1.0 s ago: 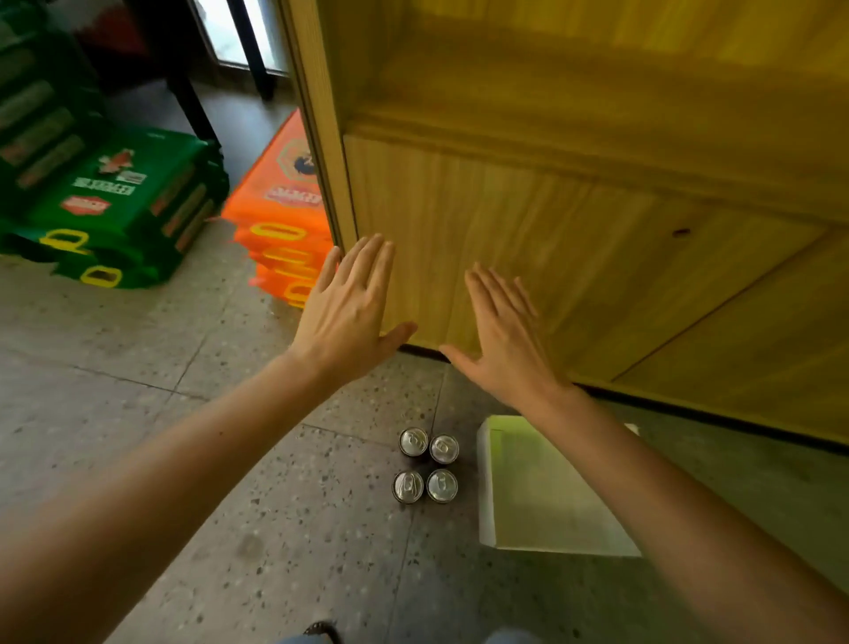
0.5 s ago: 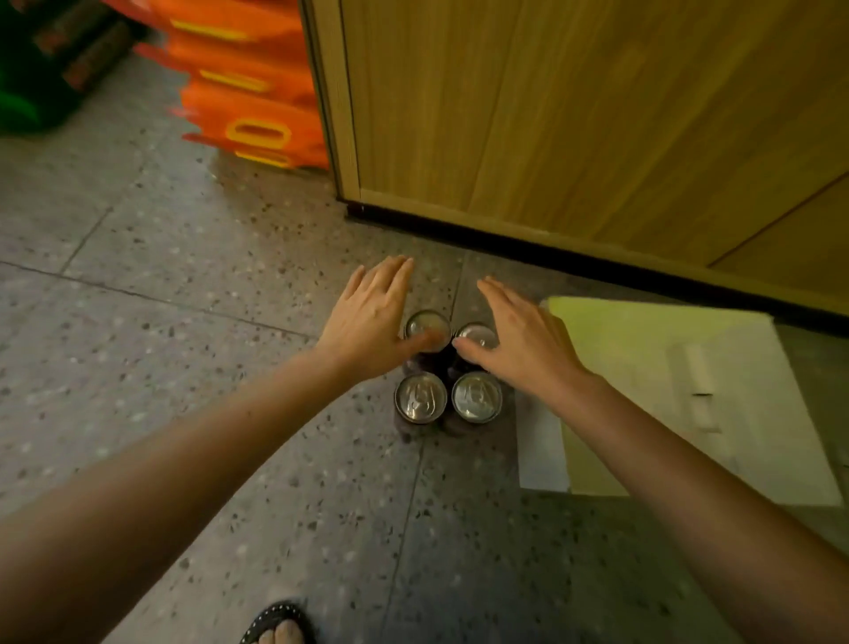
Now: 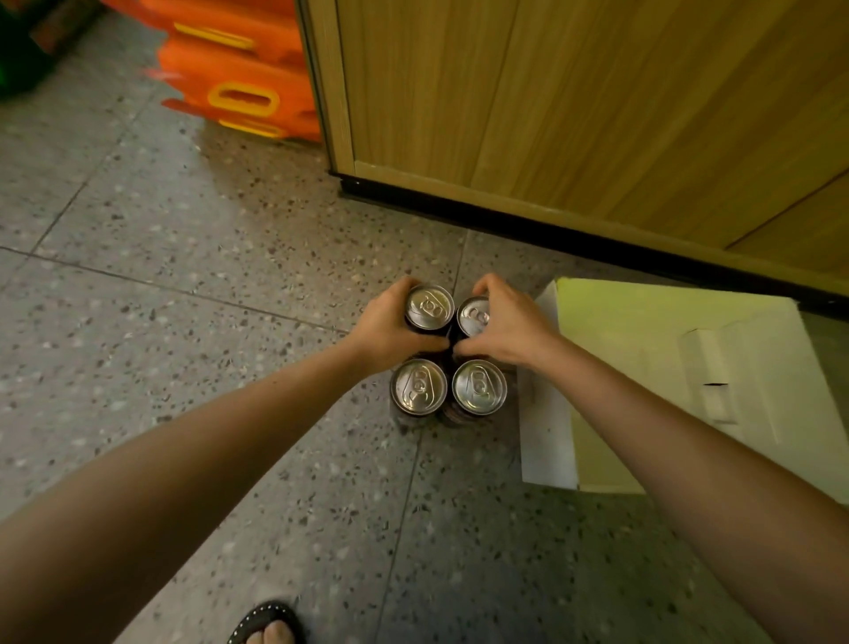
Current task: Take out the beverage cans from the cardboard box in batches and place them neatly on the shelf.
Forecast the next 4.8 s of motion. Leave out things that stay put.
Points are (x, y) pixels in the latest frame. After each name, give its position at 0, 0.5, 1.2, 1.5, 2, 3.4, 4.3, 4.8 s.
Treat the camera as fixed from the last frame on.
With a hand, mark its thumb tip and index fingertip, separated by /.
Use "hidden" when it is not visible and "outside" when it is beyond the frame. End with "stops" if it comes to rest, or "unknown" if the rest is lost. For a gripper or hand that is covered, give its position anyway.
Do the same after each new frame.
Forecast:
right hand: (451, 349)/(471, 293) outside unknown

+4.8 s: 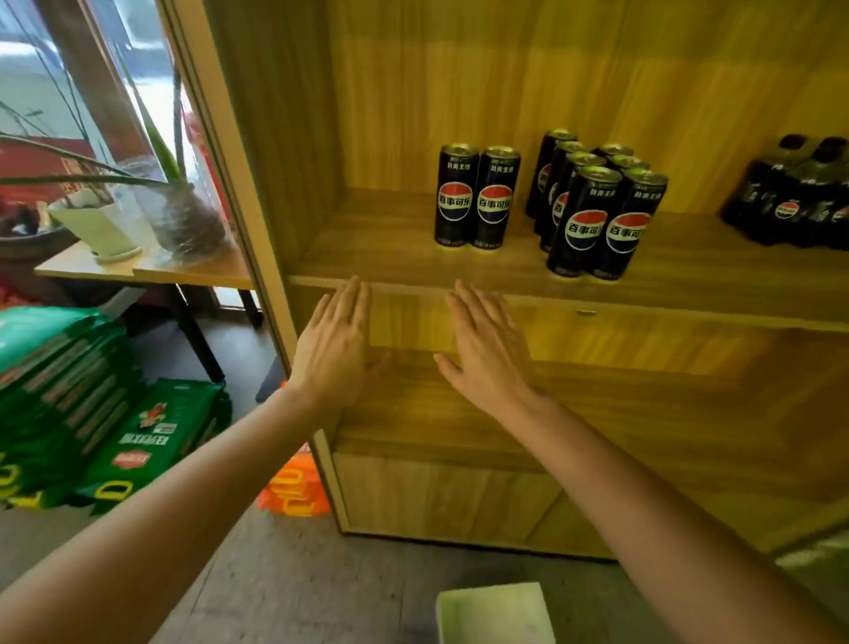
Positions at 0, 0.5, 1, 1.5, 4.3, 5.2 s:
black Pepsi can: hidden outside outside outside (455, 210) (457, 213)
black Pepsi can: hidden outside outside outside (496, 216) (498, 226)
left hand: (401, 345)/(367, 275) (381, 501)/(354, 440) (379, 623)/(365, 577) outside/(384, 639) (468, 199)/(460, 155) (465, 238)/(432, 228)
right hand: (431, 348)/(448, 282) (397, 505)/(406, 445) (399, 618)/(407, 577) outside/(412, 640) (493, 201)/(503, 151) (475, 252)/(517, 233)

